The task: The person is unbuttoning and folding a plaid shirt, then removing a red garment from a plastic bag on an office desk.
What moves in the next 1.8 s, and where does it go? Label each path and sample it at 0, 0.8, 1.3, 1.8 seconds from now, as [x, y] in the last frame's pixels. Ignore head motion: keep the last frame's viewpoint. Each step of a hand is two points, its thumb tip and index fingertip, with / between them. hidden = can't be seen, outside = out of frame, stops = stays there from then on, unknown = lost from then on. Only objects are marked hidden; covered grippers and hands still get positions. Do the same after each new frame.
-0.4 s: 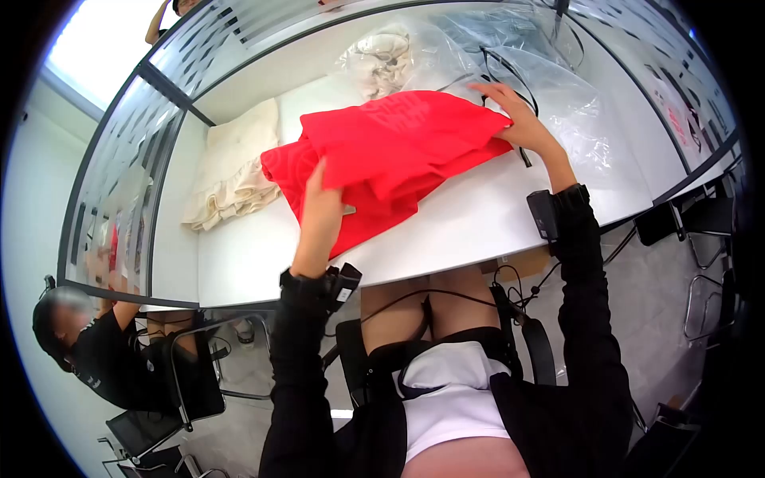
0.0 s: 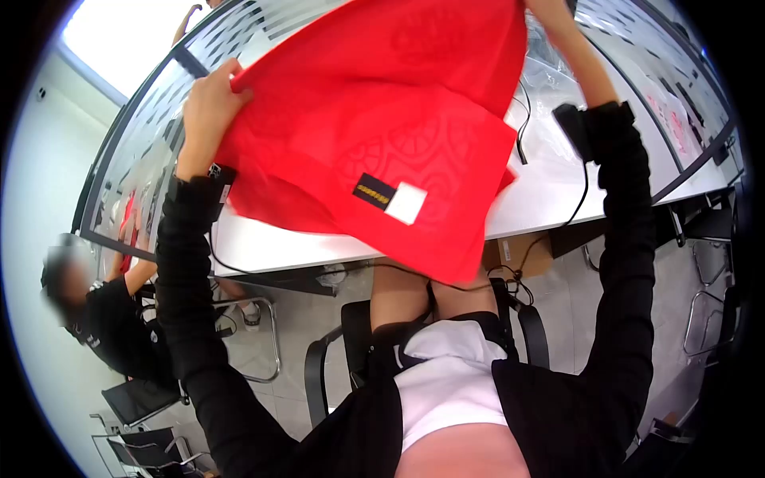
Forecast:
red garment: [382, 137] [400, 146] [341, 55] [402, 143]
left hand: [247, 89]/[238, 80] [228, 86]/[223, 77] outside [327, 160]/[323, 114]
right hand: outside [561, 7]/outside outside [502, 104]/[498, 87]

